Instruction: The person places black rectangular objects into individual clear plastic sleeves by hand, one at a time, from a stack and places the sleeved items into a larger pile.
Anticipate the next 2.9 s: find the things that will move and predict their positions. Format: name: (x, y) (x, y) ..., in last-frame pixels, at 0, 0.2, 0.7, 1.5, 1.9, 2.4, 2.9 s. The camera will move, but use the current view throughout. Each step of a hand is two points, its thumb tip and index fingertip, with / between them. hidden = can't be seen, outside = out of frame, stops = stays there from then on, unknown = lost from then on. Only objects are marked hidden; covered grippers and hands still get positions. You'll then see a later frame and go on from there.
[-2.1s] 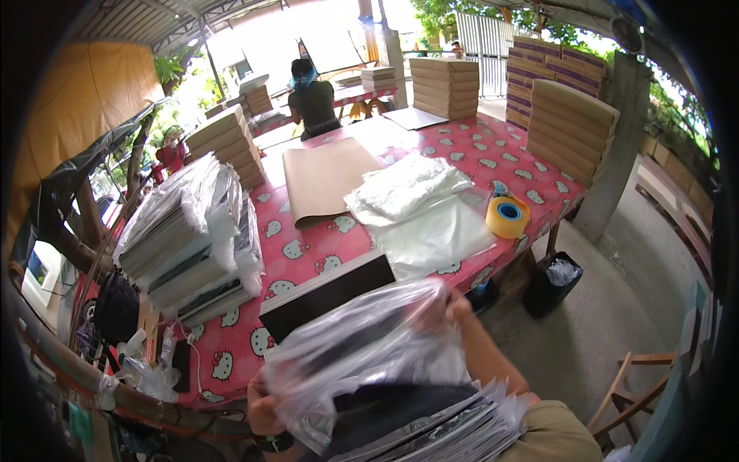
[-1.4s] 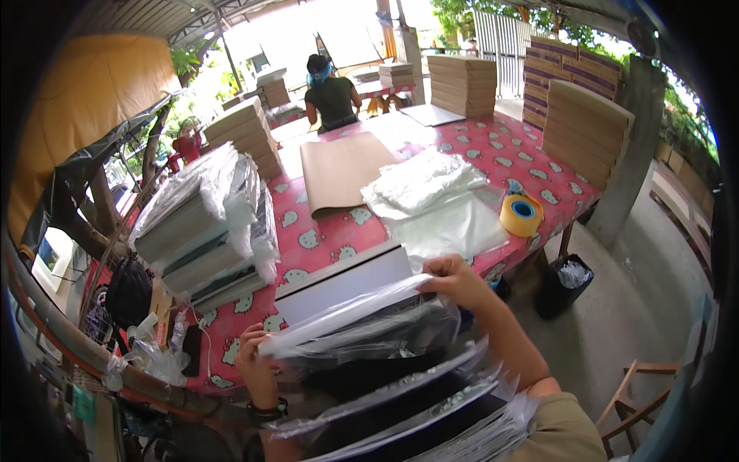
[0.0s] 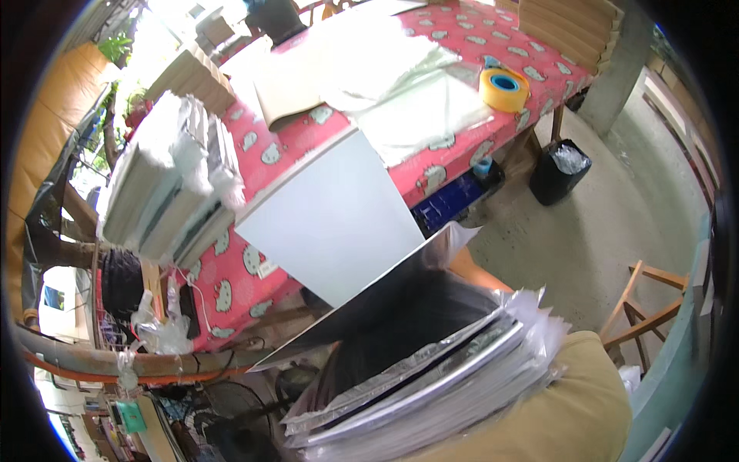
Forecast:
clear plastic sleeve: (369, 300) (348, 277) (409, 335) (397, 327) stops
black and white rectangular sheet: (369, 300) (348, 277) (410, 336) (397, 327) stops
clear plastic sleeve: (418, 115) (418, 115) (418, 115) (419, 111) (407, 113) (349, 154) (273, 238)
left hand: (351, 331)/(351, 327) (345, 339)/(341, 335) (266, 424)/(357, 417) unknown
right hand: (432, 246)/(433, 236) (422, 216)/(409, 219) (417, 289)/(415, 287) (412, 125)/(417, 121) (428, 120)/(424, 123) (327, 216)/(312, 216) (303, 183)/(280, 172)

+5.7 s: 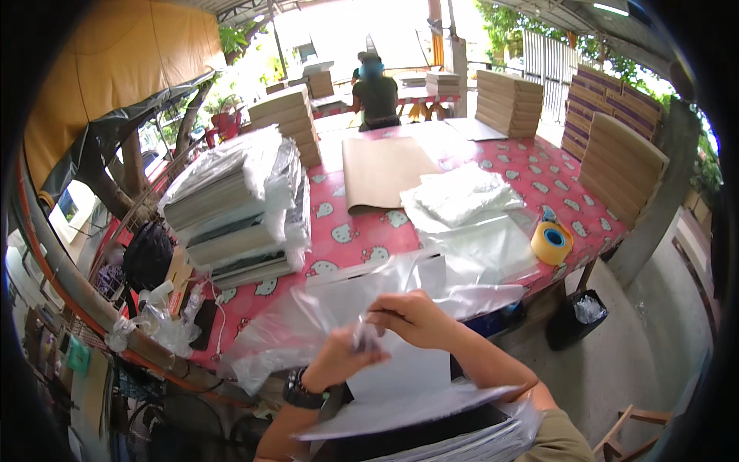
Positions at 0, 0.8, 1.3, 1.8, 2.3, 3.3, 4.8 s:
clear plastic sleeve: (358, 312) (347, 353) (359, 341) (379, 326) (390, 352) (419, 413) (357, 437)
black and white rectangular sheet: (393, 352) (393, 352) (393, 352) (385, 340) (390, 352) (420, 413) (357, 437)
left hand: (386, 355)/(379, 333) (272, 345)/(284, 335) (270, 329)/(272, 317) (291, 312)/(290, 304) (321, 393)/(327, 399) (357, 402)/(360, 409) (375, 310)/(378, 307)
right hand: (375, 319)/(373, 317) (446, 337)/(421, 332) (438, 307)/(425, 291) (458, 276)/(453, 278) (467, 356)/(460, 350) (456, 369)/(458, 367) (392, 314)/(393, 314)

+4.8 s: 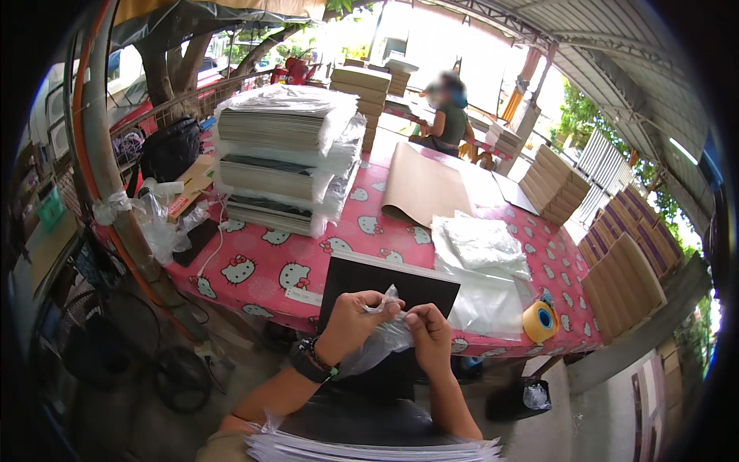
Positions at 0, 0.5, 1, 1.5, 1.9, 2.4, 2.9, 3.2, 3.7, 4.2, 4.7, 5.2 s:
clear plastic sleeve: (379, 335) (382, 339) (383, 346) (387, 347) (385, 338) (373, 369) (394, 348) (396, 343) (390, 317) (383, 332) (349, 424) (373, 425)
black and white rectangular sheet: (381, 318) (381, 318) (381, 318) (381, 318) (381, 318) (381, 318) (381, 318) (381, 318) (379, 342) (383, 342) (350, 424) (373, 425)
left hand: (400, 306)/(399, 304) (401, 312)/(392, 320) (403, 315)/(402, 316) (399, 317)/(394, 327) (349, 314)/(345, 309) (361, 317)/(386, 322) (280, 304)/(314, 302) (317, 304)/(330, 281) (321, 293)/(330, 271) (306, 318)/(312, 319) (299, 380)/(291, 377) (267, 307)/(301, 308)
right hand: (407, 317)/(407, 317) (412, 321)/(414, 323) (420, 316)/(418, 322) (413, 322)/(410, 329) (491, 309)/(483, 316) (408, 398)/(404, 388) (476, 355)/(467, 342) (479, 335)/(484, 314) (461, 311)/(466, 298) (450, 338)/(446, 335) (414, 393)/(416, 390) (442, 373)/(432, 371)

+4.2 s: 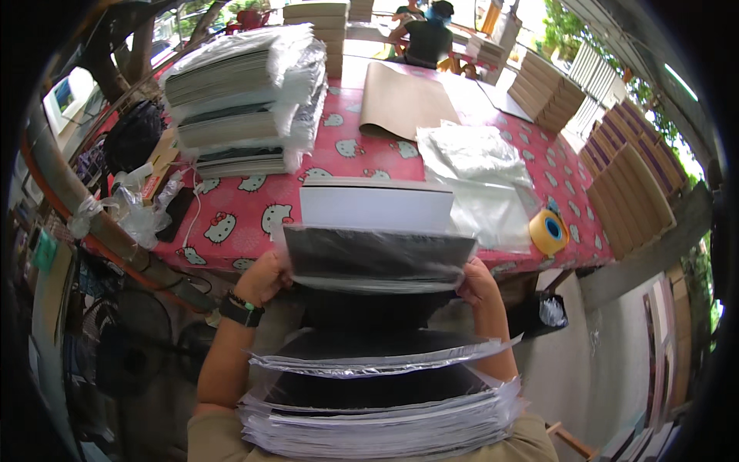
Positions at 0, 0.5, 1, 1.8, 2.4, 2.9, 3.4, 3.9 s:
clear plastic sleeve: (375, 260) (366, 362) (380, 362) stops
black and white rectangular sheet: (375, 271) (367, 362) (380, 362) stops
clear plastic sleeve: hidden (488, 219) (488, 219) (491, 216) (497, 208) (377, 261) (359, 259) (353, 260)
left hand: (293, 259)/(300, 260) (309, 326)/(301, 323) (249, 259)/(287, 251) (347, 336)/(349, 335) (325, 301)/(327, 298) (376, 239)/(374, 237) (369, 239)/(374, 233) (356, 233)/(363, 227)
right hand: (453, 257)/(448, 254) (426, 320)/(429, 317) (449, 297)/(438, 296) (479, 215)/(479, 214) (453, 228)/(448, 219) (386, 215)/(392, 207) (385, 228)/(389, 235) (387, 230)/(389, 243)

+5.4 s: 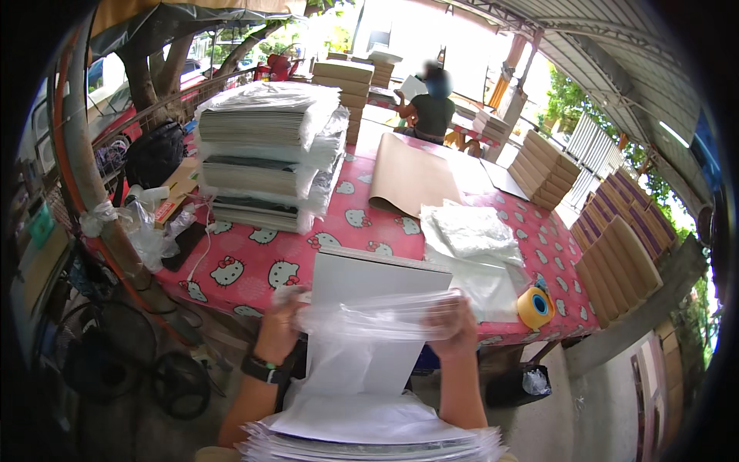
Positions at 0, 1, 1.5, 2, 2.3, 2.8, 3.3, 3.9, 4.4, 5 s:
clear plastic sleeve: (369, 323) (362, 352) (349, 340) (387, 328) (447, 334) (476, 332) (513, 326) (368, 372) (367, 421) (367, 421)
black and white rectangular sheet: (372, 321) (372, 321) (372, 321) (372, 321) (372, 321) (372, 321) (389, 341) (354, 372) (367, 421) (367, 421)
left hand: (296, 299)/(302, 295) (275, 305)/(296, 316) (261, 302)/(273, 305) (248, 305)/(275, 302) (313, 361)/(334, 339) (284, 276)/(283, 243) (286, 279)/(286, 276) (279, 372)/(283, 370) (251, 365)/(245, 359) (313, 247)/(345, 237)
right hand: (465, 301)/(457, 315) (444, 392)/(433, 392) (425, 399)/(404, 384) (433, 382)/(407, 369) (519, 328)/(498, 296) (454, 325)/(446, 310) (457, 312)/(451, 312) (404, 378)/(406, 376) (422, 364)/(424, 361) (367, 374)/(367, 371)

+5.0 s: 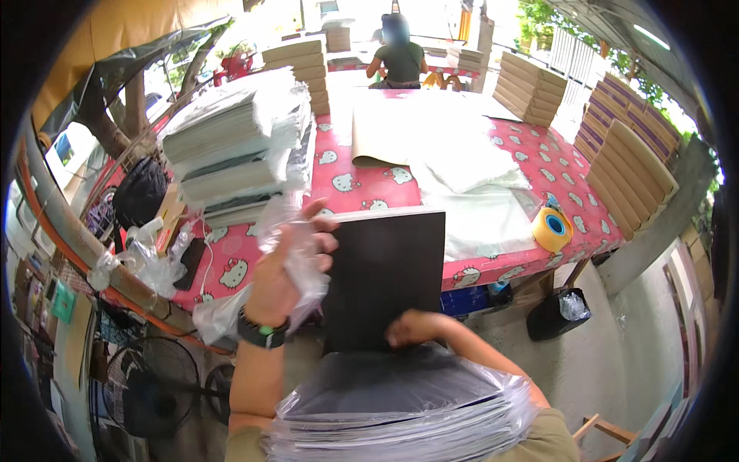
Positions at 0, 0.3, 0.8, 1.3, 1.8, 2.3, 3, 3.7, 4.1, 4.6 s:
clear plastic sleeve: (277, 266) (348, 286) (356, 280) (359, 285) (362, 287) (366, 287) (347, 318) (374, 271) (376, 267) (377, 310)
black and white rectangular sheet: (381, 280) (381, 280) (381, 280) (381, 280) (381, 280) (381, 280) (381, 280) (381, 280) (388, 297) (379, 319)
left hand: (278, 227)/(312, 207) (354, 244)/(370, 224) (361, 257)/(361, 245) (365, 258)/(374, 260) (366, 270)/(369, 265) (311, 264)/(333, 274) (258, 276)/(287, 270) (299, 266)/(292, 238) (300, 263)/(295, 237) (307, 315)/(314, 318)
right hand: (389, 336)/(391, 333) (376, 258)/(375, 257) (378, 268)/(376, 269) (381, 264)/(383, 274) (382, 263)/(388, 271) (440, 233)/(432, 240) (448, 338)/(424, 331) (454, 248)/(450, 230) (455, 252)/(455, 228) (459, 295)/(452, 290)

